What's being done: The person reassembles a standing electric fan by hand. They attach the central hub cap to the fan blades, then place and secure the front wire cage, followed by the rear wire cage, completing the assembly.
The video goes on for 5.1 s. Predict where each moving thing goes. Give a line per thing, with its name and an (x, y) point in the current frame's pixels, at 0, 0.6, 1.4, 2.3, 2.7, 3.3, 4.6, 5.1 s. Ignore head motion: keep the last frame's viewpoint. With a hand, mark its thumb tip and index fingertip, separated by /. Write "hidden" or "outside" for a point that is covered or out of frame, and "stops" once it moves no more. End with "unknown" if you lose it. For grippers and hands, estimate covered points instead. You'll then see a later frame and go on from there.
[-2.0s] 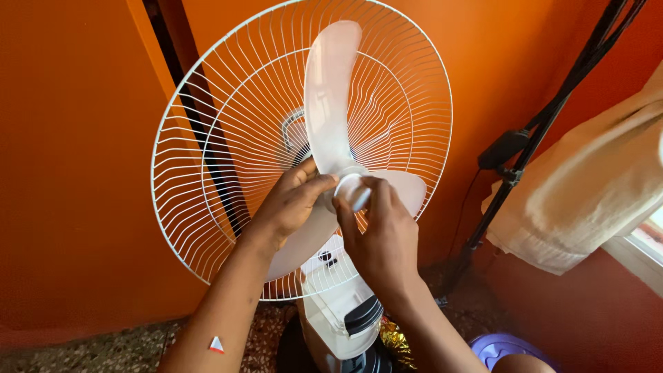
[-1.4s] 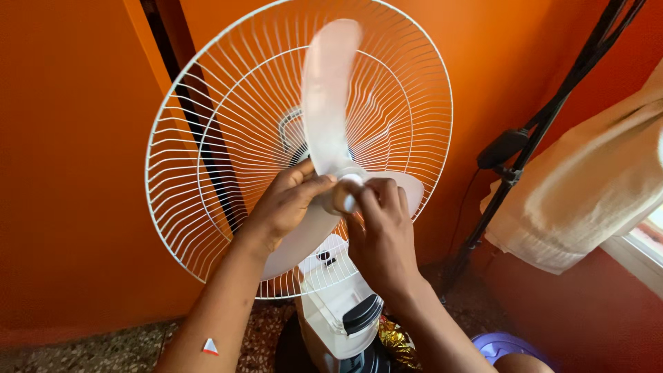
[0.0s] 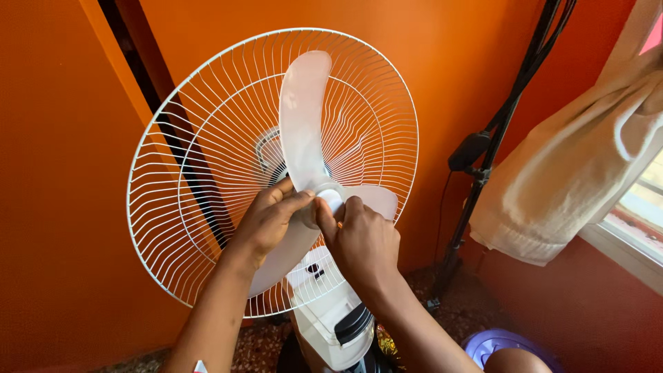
white round hub cap: (329, 202) (328, 206) (329, 208) (333, 208) (327, 209) (333, 214) (337, 238) (335, 214)
translucent three-blade fan propeller: (320, 196) (319, 197) (320, 200) (321, 202) (318, 201) (320, 204) (307, 200) (305, 206)
left hand: (308, 191)/(321, 187) (309, 190)/(321, 186) (310, 194)/(322, 189) (310, 197)/(322, 191) (306, 198)/(319, 189) (309, 202)/(316, 200) (311, 213)/(301, 201) (311, 221)/(296, 196)
right hand: (320, 205)/(348, 221) (326, 225)/(333, 200) (333, 208)/(350, 219) (319, 215)/(347, 213) (323, 238)/(328, 194) (340, 203)/(343, 229) (334, 208)/(332, 207) (327, 226)/(335, 196)

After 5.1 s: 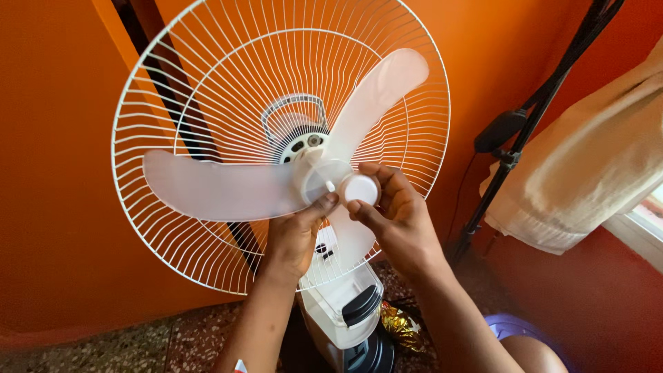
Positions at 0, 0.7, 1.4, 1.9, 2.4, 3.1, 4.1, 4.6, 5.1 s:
translucent three-blade fan propeller: (325, 180) (334, 181) (333, 184) (329, 186) (328, 186) (340, 175) stops
left hand: (332, 197)/(315, 168) (342, 198)/(330, 175) (337, 203)/(327, 179) (332, 195)/(330, 177) (319, 188)/(309, 174) (322, 181)/(324, 165) (330, 178)/(332, 163) (328, 179)/(332, 166) (330, 178)/(331, 168)
right hand: (351, 204)/(360, 171) (356, 208)/(369, 175) (354, 214)/(365, 179) (369, 215)/(370, 185) (356, 204)/(366, 175) (345, 203)/(371, 173) (353, 178)/(373, 189) (341, 198)/(361, 178) (335, 203)/(367, 169)

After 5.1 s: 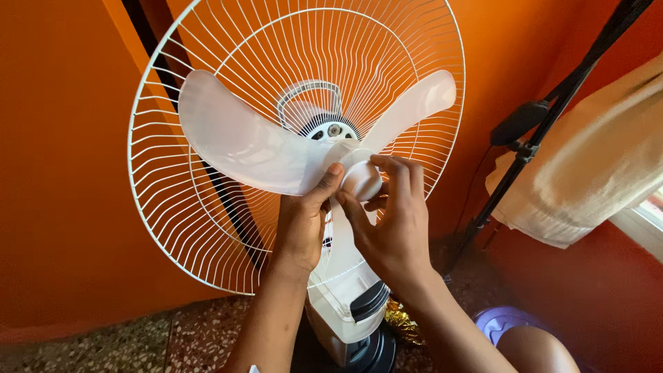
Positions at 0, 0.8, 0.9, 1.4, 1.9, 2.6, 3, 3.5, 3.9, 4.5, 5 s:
translucent three-blade fan propeller: (347, 167) (348, 168) (348, 169) (351, 165) (351, 162) (349, 165) (342, 161) (341, 166) (340, 163) (334, 169) (334, 169)
left hand: (335, 168)/(335, 157) (333, 164)/(336, 152) (333, 164)/(336, 152) (336, 164)/(335, 148) (336, 161)/(339, 150) (357, 176)/(347, 148) (363, 181)/(345, 153) (359, 187)/(341, 152) (354, 188)/(337, 154) (321, 196)/(276, 200) (333, 204)/(337, 174)
right hand: (341, 195)/(375, 159) (349, 191)/(383, 164) (346, 192)/(379, 164) (348, 194)/(375, 160) (351, 199)/(355, 168) (352, 199)/(400, 139) (352, 204)/(388, 159) (363, 201)/(353, 164) (347, 198)/(377, 158) (349, 205)/(351, 163) (346, 204)/(378, 147)

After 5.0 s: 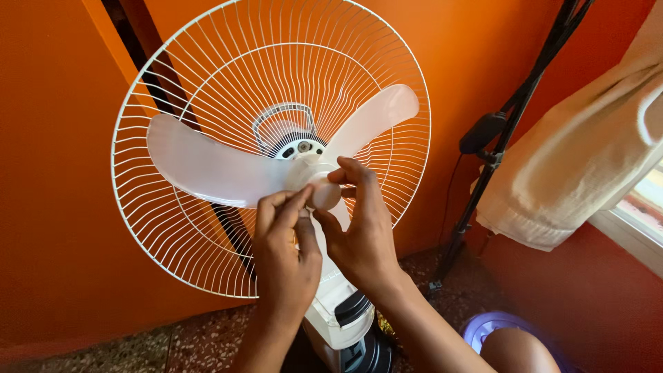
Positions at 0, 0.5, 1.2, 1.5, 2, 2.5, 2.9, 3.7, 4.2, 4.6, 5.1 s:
white round hub cap: (324, 193) (315, 199) (309, 192) (313, 194) (316, 188) (313, 194) (310, 194) (307, 195) (309, 193) (311, 191) (314, 189)
left hand: (306, 212)/(310, 185) (321, 217)/(300, 182) (311, 226)/(286, 192) (295, 193)/(277, 148) (313, 197)/(296, 157) (298, 165)/(301, 174) (298, 161)/(295, 184) (296, 161)/(290, 185) (296, 159)/(290, 186) (297, 161)/(293, 183) (301, 159)/(298, 178)
right hand: (318, 212)/(342, 159) (340, 214)/(351, 145) (302, 212)/(311, 179) (312, 214)/(321, 150) (310, 216)/(334, 180) (318, 221)/(362, 151) (312, 218)/(362, 154) (309, 227)/(360, 155) (318, 220)/(367, 156) (311, 219)/(362, 157) (302, 214)/(352, 162)

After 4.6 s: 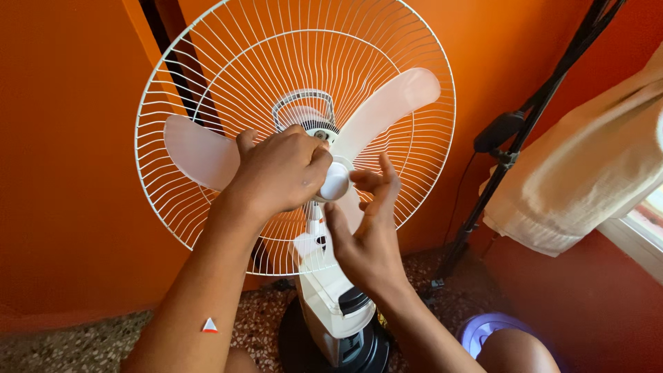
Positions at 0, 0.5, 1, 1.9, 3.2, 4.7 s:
white round hub cap: (334, 181) (338, 180) (351, 175) (351, 174) (346, 183) (350, 173)
translucent three-blade fan propeller: (327, 173) (329, 172) (344, 167) (348, 166) (341, 176) (349, 168)
left hand: (322, 151)/(314, 174) (325, 150)/(320, 169) (336, 147)/(337, 169) (352, 146)/(343, 166) (360, 151)/(349, 169) (354, 142)/(346, 159)
right hand: (331, 209)/(385, 152) (324, 203)/(376, 156) (333, 177)/(360, 207) (332, 187)/(364, 201) (345, 207)/(376, 185) (340, 181)/(366, 202)

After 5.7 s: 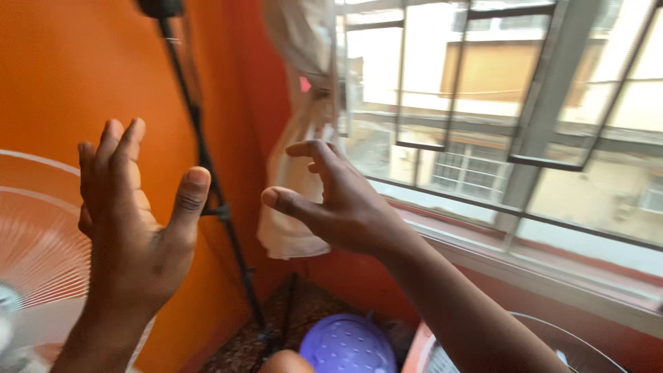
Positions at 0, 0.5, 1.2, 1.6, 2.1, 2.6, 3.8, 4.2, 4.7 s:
front wire cage with round center badge: (508, 354) (508, 354) (508, 354) outside outside outside outside outside outside
thin black cage rim ring: hidden hidden outside outside outside outside outside outside (529, 227)
left hand: (205, 178)/(136, 127) (400, 198)/(371, 176) (437, 313)/(407, 296) (421, 325)/(416, 338) (435, 309)/(459, 335) (442, 330)/(444, 334) (367, 311)/(367, 318) (383, 311)/(382, 320) (403, 238)/(400, 252)
right hand: (269, 199)/(293, 153) (504, 238)/(512, 217) outside/(558, 368) outside/(550, 370) outside (610, 371)/(598, 367) outside outside outside

